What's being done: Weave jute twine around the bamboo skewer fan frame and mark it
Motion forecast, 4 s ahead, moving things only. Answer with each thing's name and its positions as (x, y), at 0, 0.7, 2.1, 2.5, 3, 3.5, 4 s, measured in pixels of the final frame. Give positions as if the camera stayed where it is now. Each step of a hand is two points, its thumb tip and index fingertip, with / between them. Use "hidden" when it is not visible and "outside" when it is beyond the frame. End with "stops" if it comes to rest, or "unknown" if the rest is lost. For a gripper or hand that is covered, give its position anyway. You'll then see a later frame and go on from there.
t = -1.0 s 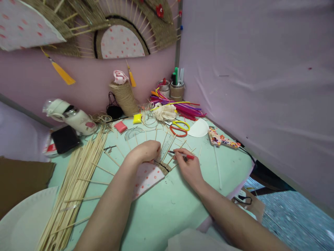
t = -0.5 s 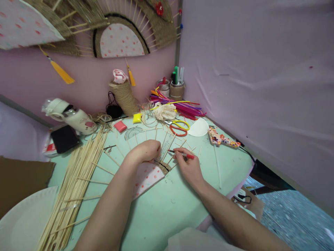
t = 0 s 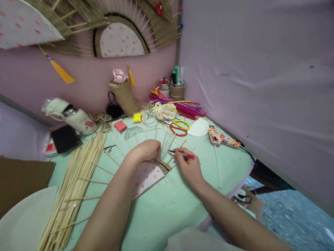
red marker pen: (182, 154) (182, 154) (184, 154) (189, 154) (187, 159) (177, 174) (177, 168)
clear plastic ruler: (166, 145) (167, 145) (167, 144) (172, 151) (173, 152) (173, 148) (167, 146)
left hand: (155, 155)/(158, 156) (156, 154)/(158, 156) (156, 155)/(158, 156) (160, 155)/(162, 156) (163, 158)/(165, 158) (160, 156)/(162, 157) (159, 151)/(159, 151)
right hand: (177, 151)/(174, 152) (177, 152)/(173, 152) (179, 151)/(175, 151) (185, 151)/(181, 149) (181, 157)/(177, 155) (172, 172)/(168, 170) (172, 165)/(168, 165)

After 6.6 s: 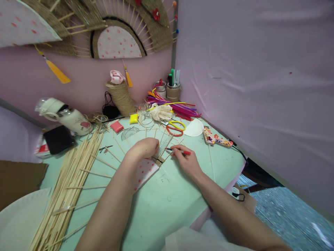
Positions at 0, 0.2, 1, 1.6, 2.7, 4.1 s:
red marker pen: (179, 151) (179, 151) (179, 152) (179, 151) (179, 152) (190, 152)
left hand: (154, 153)/(156, 153) (154, 152)/(156, 153) (154, 152)/(157, 153) (154, 152)/(156, 153) (154, 152)/(156, 153) (160, 154)/(163, 154)
right hand: (175, 148)/(171, 149) (175, 148)/(171, 149) (175, 149)/(171, 150) (175, 148)/(171, 150) (176, 148)/(172, 151) (187, 148)/(182, 148)

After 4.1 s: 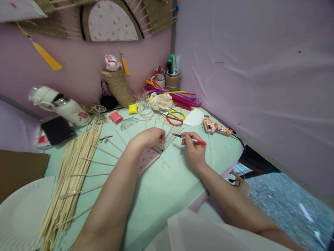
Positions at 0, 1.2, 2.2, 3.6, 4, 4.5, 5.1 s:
red marker pen: (189, 139) (192, 141) (186, 143) stops
right hand: (187, 135)/(182, 136) (190, 137)/(184, 137) (182, 141)/(178, 142) stops

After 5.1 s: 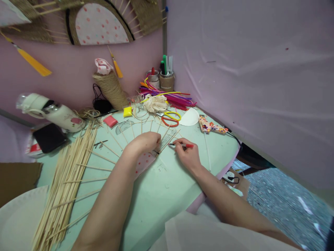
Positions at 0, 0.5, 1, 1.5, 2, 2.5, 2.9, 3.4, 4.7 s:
red marker pen: (182, 145) (182, 145) (184, 145) (186, 139) (192, 144) (187, 140) (145, 143) (149, 142) (187, 122)
clear plastic ruler: (168, 139) (168, 139) (168, 138) (162, 130) (175, 152) (174, 152) hidden hidden (174, 107)
bamboo skewer fan frame with dotted half-circle base: (143, 162) (143, 162) (143, 162) (143, 162) (143, 162) (143, 162) (130, 171) (129, 168) (89, 130)
left hand: (155, 146)/(157, 147) (155, 146)/(157, 146) (155, 146)/(157, 146) (155, 126)/(154, 127) (175, 165)/(171, 160) (147, 195)/(139, 186) (137, 189)/(135, 184) (131, 170)/(141, 171) (95, 141)/(94, 136)
right hand: (177, 144)/(173, 145) (177, 144)/(173, 145) (180, 142)/(176, 143) (178, 138)/(175, 132) (178, 146)/(181, 141) (173, 140)/(176, 136) (133, 148)/(137, 141) (137, 150)/(141, 143) (176, 113)/(179, 113)

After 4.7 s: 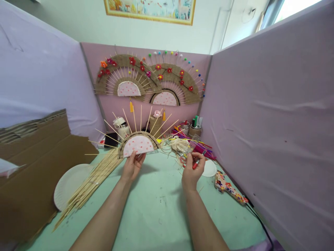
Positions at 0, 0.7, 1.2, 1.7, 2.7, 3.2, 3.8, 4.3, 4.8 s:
red marker pen: (196, 165) (198, 163) (223, 140) (213, 116) (166, 138) (165, 144) (176, 127) hidden hidden
clear plastic ruler: (190, 150) (192, 148) (215, 131) hidden hidden hidden hidden hidden hidden
bamboo skewer fan frame with dotted half-circle base: (138, 143) (139, 148) (137, 164) (139, 171) (136, 173) (137, 173) (137, 174) (136, 171) (137, 178)
left hand: (136, 151)/(137, 148) (137, 155)/(138, 152) (135, 167)/(137, 167) (138, 173)/(139, 175) (135, 174)/(136, 179) (136, 174)/(138, 180) (135, 175)/(136, 181) (135, 176)/(135, 179) (135, 183)/(135, 186)
right hand: (190, 154)/(192, 155) (193, 153)/(196, 154) (207, 135)/(215, 135) (205, 117)/(206, 115) (166, 144)/(164, 142) (167, 142)/(166, 140) (172, 133)/(172, 132) (200, 122)/(199, 122) (189, 143)/(188, 142)

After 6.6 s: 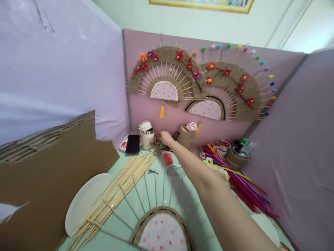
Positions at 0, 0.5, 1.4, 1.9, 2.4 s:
small tangled bundle of jute twine: (159, 143) (159, 140) (219, 162) (197, 196) (167, 194)
right hand: (159, 138)/(159, 136) (160, 139)/(161, 136) (214, 170)/(210, 165) (204, 204)/(195, 217) (187, 219)/(180, 220)

